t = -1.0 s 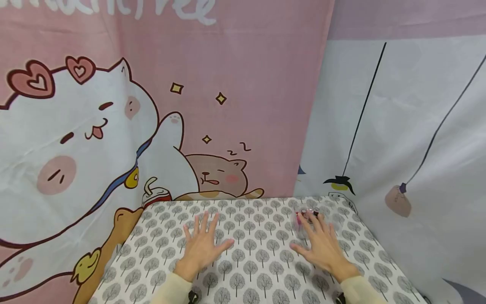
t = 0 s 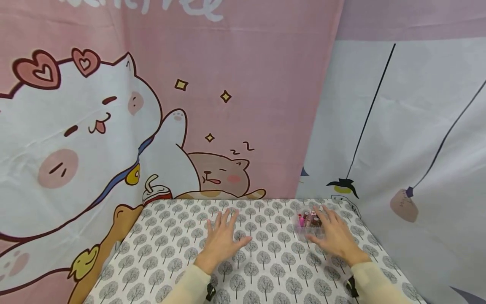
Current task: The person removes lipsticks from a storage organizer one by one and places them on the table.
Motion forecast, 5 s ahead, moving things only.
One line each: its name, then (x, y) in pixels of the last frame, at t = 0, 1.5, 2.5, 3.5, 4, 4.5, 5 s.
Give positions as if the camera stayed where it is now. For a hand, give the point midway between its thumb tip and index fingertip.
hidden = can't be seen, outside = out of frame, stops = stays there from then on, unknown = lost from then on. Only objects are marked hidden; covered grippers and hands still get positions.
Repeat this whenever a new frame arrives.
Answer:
clear plastic lipstick organizer: (314, 224) (312, 224) (294, 229) (283, 231) (279, 233) (273, 234) (266, 238)
tan lipstick tube: hidden (320, 223) (304, 231) (292, 234) (288, 235) (284, 236) (277, 239)
dark red lipstick with clear case: hidden (309, 224) (293, 231) (283, 234) (279, 235) (273, 236) (266, 239)
left hand: (250, 223) (277, 225) (286, 227) (275, 228) (271, 230) (265, 232) (257, 235)
right hand: (316, 221) (329, 221) (315, 227) (304, 230) (301, 231) (296, 233) (289, 235)

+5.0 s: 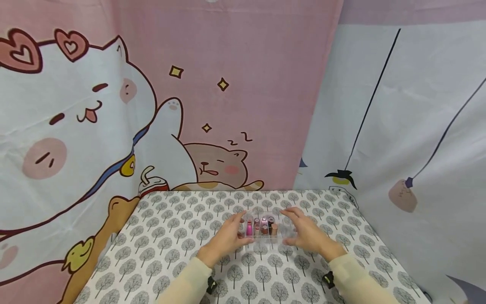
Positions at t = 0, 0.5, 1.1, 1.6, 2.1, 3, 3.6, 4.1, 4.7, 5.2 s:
clear plastic lipstick organizer: (264, 229) (256, 230) (249, 234) stops
tan lipstick tube: (275, 231) (266, 231) (258, 234) stops
dark red lipstick with clear case: (264, 231) (256, 232) (249, 234) stops
left hand: (255, 226) (247, 228) (239, 230) (238, 230) (241, 227) (262, 229) (264, 231) stops
right hand: (287, 226) (279, 226) (272, 229) stops

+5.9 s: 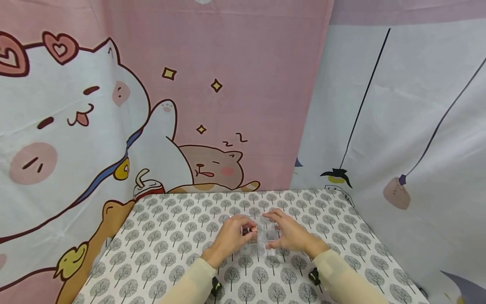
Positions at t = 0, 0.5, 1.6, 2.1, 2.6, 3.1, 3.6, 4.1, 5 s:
tan lipstick tube: (255, 236) (253, 233) (247, 223) (239, 218) (229, 214) (216, 213) (211, 219) (211, 223) (210, 227)
left hand: (261, 231) (260, 229) (254, 217) (245, 213) (235, 208) (222, 207) (217, 214) (217, 218) (216, 220)

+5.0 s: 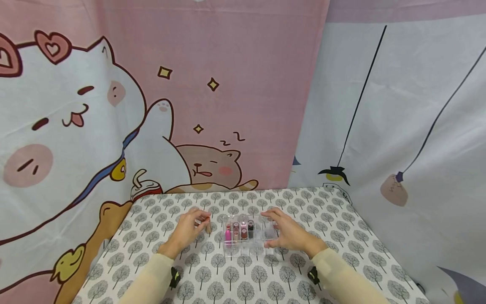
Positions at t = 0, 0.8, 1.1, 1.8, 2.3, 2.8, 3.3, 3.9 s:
left hand: (214, 220) (216, 215) (221, 214) (236, 221) (247, 228) (251, 231) stops

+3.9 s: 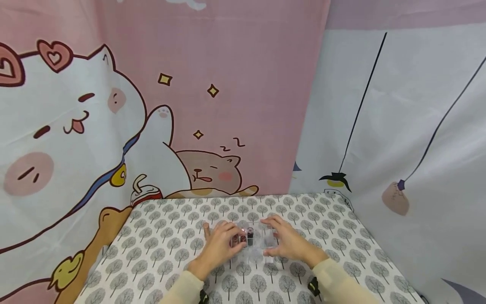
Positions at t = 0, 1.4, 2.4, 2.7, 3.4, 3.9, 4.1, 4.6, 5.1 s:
dark red lipstick with clear case: (243, 240) (242, 239) (241, 237) (240, 234) (237, 228) (231, 224) (228, 224) (219, 224) (207, 225)
left hand: (251, 241) (251, 241) (251, 239) (249, 235) (246, 229) (240, 225) (237, 225) (228, 226) (216, 227)

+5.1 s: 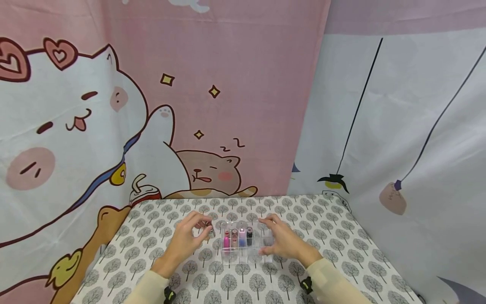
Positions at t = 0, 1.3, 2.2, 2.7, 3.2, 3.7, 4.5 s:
dark red lipstick with clear case: (207, 224) (193, 229) stops
left hand: (216, 226) (201, 229) (203, 229) (202, 228) (202, 228) (203, 225) (219, 227)

